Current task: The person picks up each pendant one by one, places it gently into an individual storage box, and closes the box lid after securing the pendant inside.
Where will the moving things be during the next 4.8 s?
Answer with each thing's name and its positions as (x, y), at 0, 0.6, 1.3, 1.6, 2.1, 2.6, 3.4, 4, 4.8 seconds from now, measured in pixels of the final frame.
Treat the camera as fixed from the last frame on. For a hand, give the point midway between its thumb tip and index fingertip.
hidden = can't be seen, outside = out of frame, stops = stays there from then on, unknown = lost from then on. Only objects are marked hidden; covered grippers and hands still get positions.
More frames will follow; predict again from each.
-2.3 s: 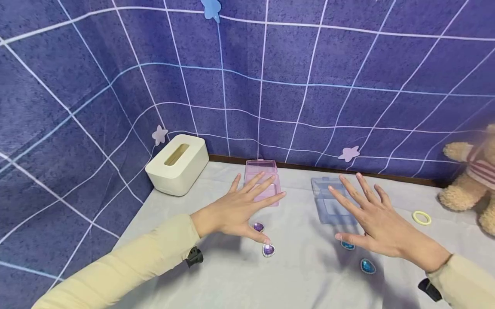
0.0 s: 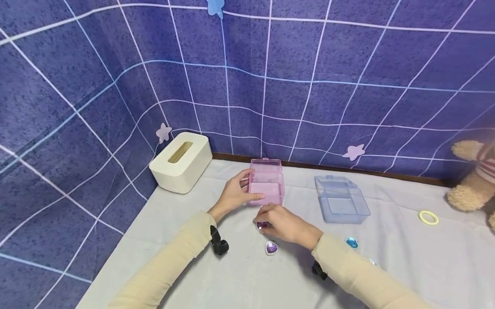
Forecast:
purple heart pendant: (261, 226) (260, 225) (261, 213) (263, 192) (264, 180) (259, 185) (259, 190) stops
right hand: (252, 228) (254, 229) (254, 217) (255, 196) (254, 185) (252, 191) (255, 188) (267, 212) (260, 251)

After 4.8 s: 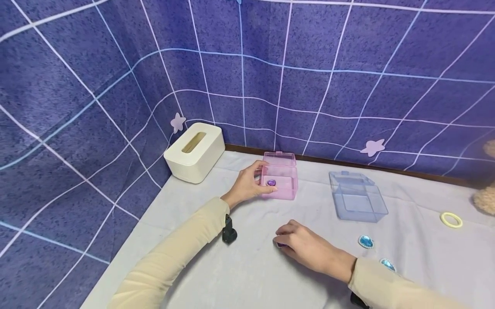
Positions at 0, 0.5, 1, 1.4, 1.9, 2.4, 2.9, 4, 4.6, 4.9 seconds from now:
purple heart pendant: (280, 244) (280, 243) (284, 225) (287, 197) (287, 174) (283, 177) (282, 183) stops
left hand: (268, 177) (268, 178) (268, 178) (267, 178) (268, 178) (267, 178) (267, 178) (268, 178) (281, 170) (327, 185)
right hand: (272, 245) (272, 245) (275, 225) (278, 198) (279, 175) (275, 180) (277, 187) (277, 187) (328, 185) (352, 225)

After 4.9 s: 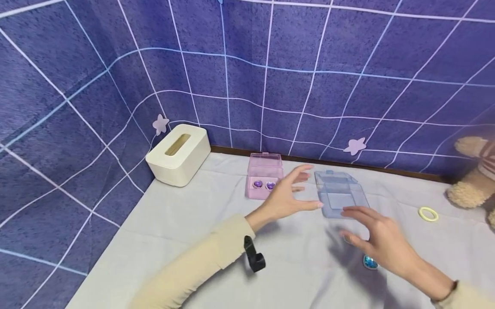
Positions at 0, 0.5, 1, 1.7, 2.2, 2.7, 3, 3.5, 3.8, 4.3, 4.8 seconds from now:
blue heart pendant: (351, 239) (351, 239) (353, 237) (366, 222) (349, 196) (337, 192) (333, 197) stops
left hand: (311, 184) (329, 193) stops
right hand: (336, 223) (341, 234) (342, 237) (355, 222) (341, 197) (331, 193) (327, 198) (327, 201) (327, 202) (340, 191) (354, 236)

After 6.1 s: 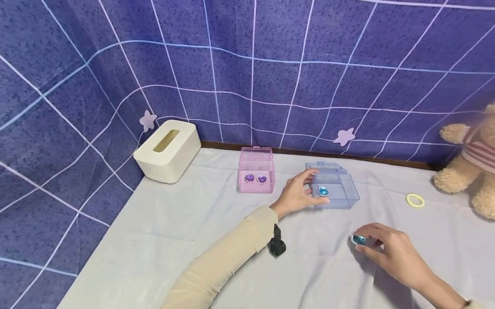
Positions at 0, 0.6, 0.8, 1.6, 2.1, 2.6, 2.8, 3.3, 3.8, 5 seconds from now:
blue heart pendant: (359, 239) (347, 198) (342, 188) (336, 190) stops
right hand: (350, 242) (339, 199) (334, 190) (330, 195) (332, 196) (337, 158) (336, 160) (334, 158) (341, 149) (340, 191)

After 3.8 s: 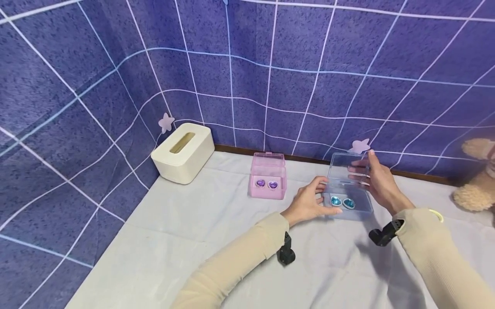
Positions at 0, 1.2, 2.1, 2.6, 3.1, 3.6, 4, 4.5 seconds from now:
blue translucent lidded box: (347, 190) (347, 202) stops
left hand: (331, 196) (334, 195) (300, 163) (251, 172) (253, 177) stops
right hand: (355, 158) (353, 201) (340, 159) (287, 157) (280, 162) (281, 149) (278, 149) (276, 162)

